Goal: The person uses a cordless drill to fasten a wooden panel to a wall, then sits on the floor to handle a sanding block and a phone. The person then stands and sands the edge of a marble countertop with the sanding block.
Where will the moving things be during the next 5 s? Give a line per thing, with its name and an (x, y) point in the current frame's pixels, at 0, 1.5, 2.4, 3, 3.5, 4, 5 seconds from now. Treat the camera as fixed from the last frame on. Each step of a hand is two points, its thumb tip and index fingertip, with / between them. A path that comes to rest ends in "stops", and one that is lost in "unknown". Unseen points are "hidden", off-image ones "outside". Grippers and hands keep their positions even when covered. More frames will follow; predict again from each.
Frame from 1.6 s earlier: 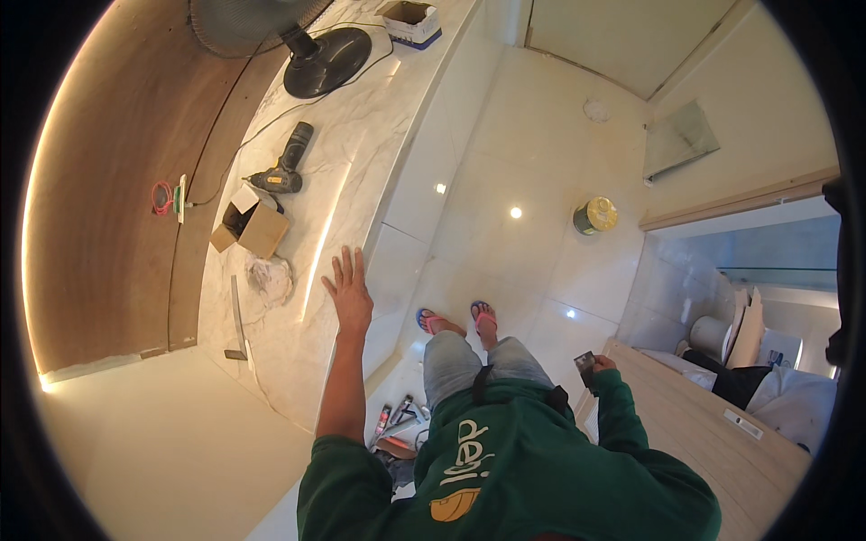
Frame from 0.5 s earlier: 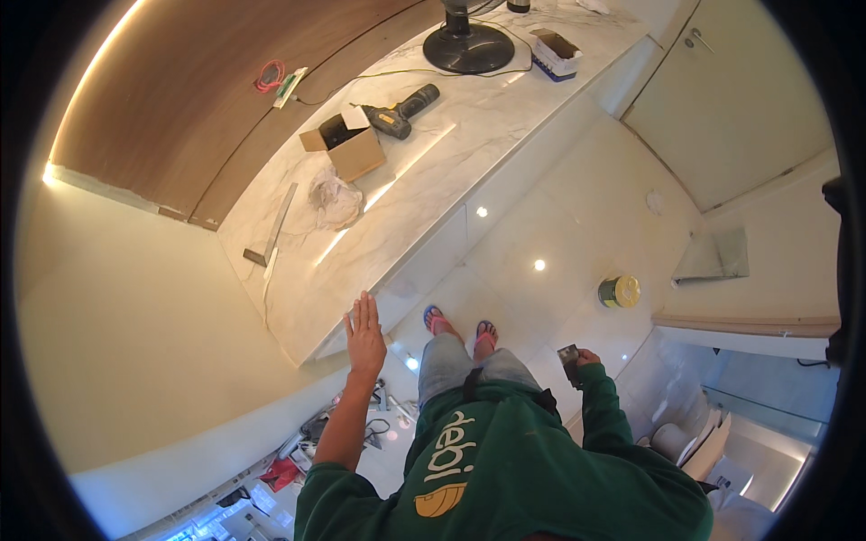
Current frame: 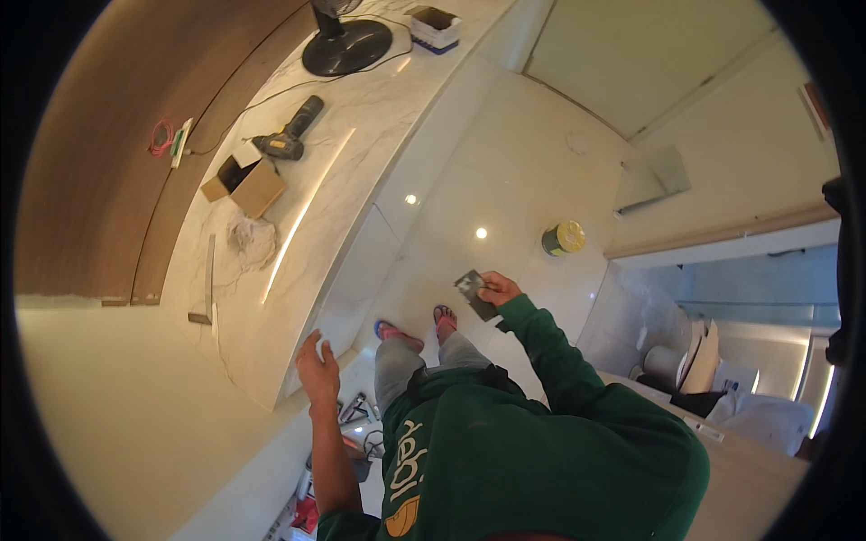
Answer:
dark sanding block: (476, 295) (313, 323) (311, 327) (380, 189) (322, 306) (366, 213) (319, 302)
left hand: (329, 346)/(320, 333) (280, 286)/(256, 265) stops
right hand: (480, 294)/(475, 283) (300, 331)/(326, 311) (304, 328)/(327, 310) (364, 198)/(395, 187) (312, 308)/(340, 294) (350, 218)/(381, 207) (309, 303)/(338, 288)

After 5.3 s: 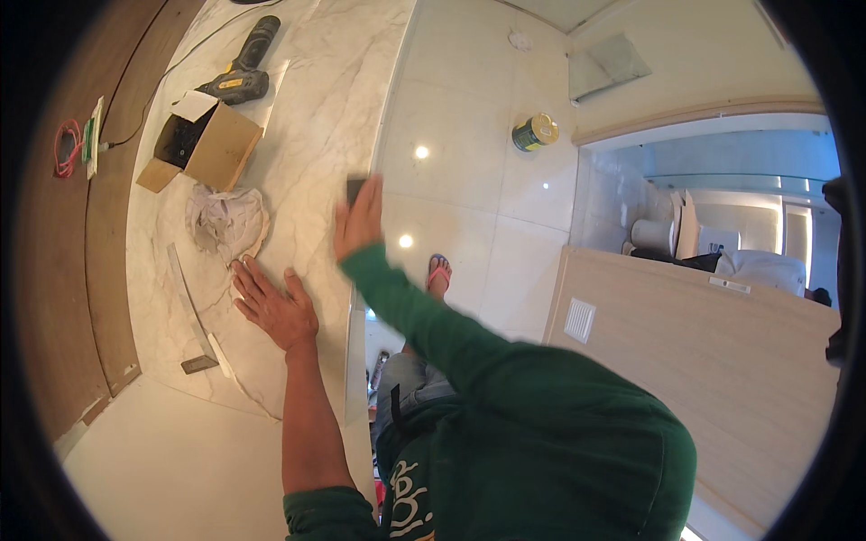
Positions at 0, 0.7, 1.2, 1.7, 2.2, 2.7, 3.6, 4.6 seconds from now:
dark sanding block: (357, 192) (348, 278) (361, 162) (367, 141) (341, 308) (381, 93) (372, 118) (340, 267)
right hand: (340, 207)/(376, 177) (331, 290)/(366, 252) (336, 178)/(381, 147) (342, 158)/(384, 133) (326, 317)/(360, 276) (355, 110)/(390, 94) (347, 130)/(384, 113) (321, 281)/(365, 242)

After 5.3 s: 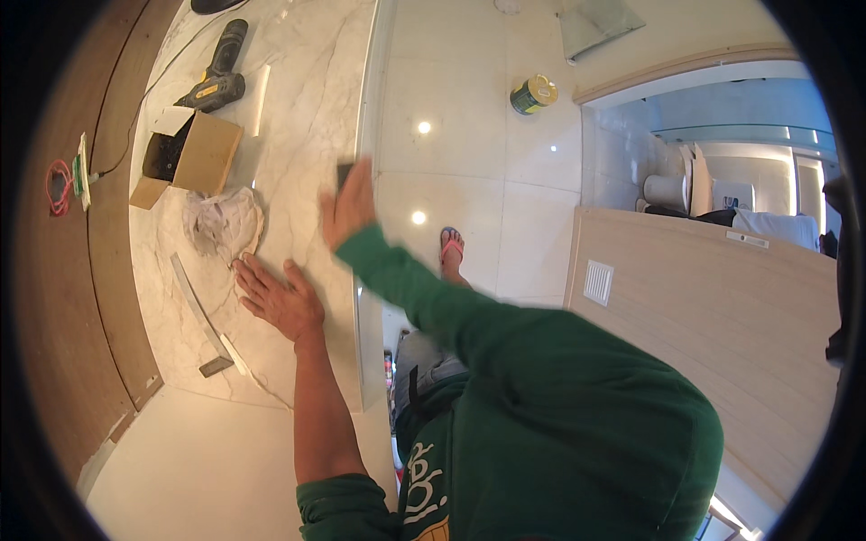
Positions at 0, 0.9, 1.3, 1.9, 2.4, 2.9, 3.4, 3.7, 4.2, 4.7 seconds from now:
dark sanding block: (346, 177) (348, 291) (358, 82) (416, 295) (589, 297) (617, 173) (532, 105) (496, 91) (416, 61) (357, 41)
right hand: (324, 195)/(364, 161) (333, 301)/(360, 255) (331, 103)/(367, 84) (424, 299)/(418, 275) (579, 296)/(586, 289) (613, 178)/(613, 175) (539, 112)/(526, 94) (505, 95)/(483, 80) (426, 59)/(396, 62) (330, 34)/(337, 62)

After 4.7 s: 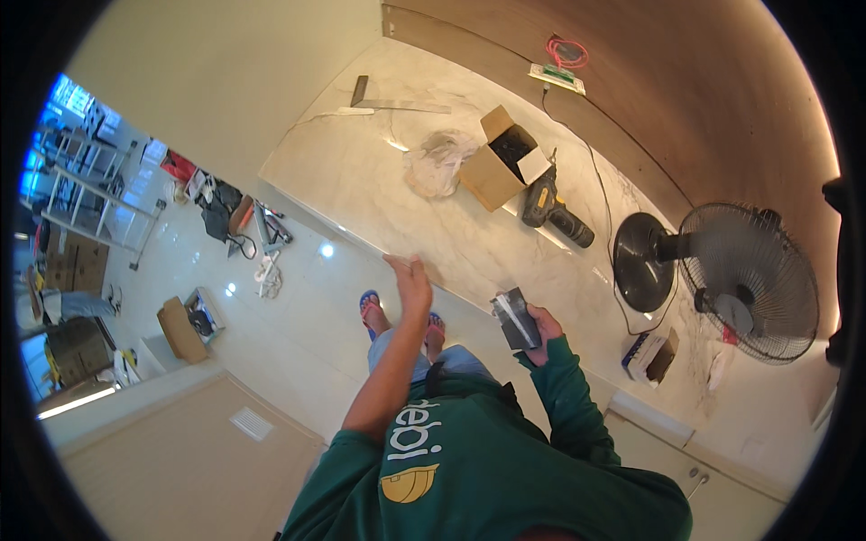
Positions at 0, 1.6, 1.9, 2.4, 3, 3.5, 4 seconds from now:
dark sanding block: (516, 319) (467, 294) (473, 310) (501, 352) (455, 272) (405, 243) (387, 227)
left hand: (413, 258)/(386, 256) outside outside outside (408, 466)/(402, 467) (404, 451)/(408, 450) (397, 435)/(400, 435)
right hand: (530, 303)/(507, 299) (451, 298)/(463, 270) (459, 312)/(468, 287) (479, 352)/(490, 330) (451, 281)/(460, 267) (404, 252)/(414, 239) (390, 237)/(400, 226)

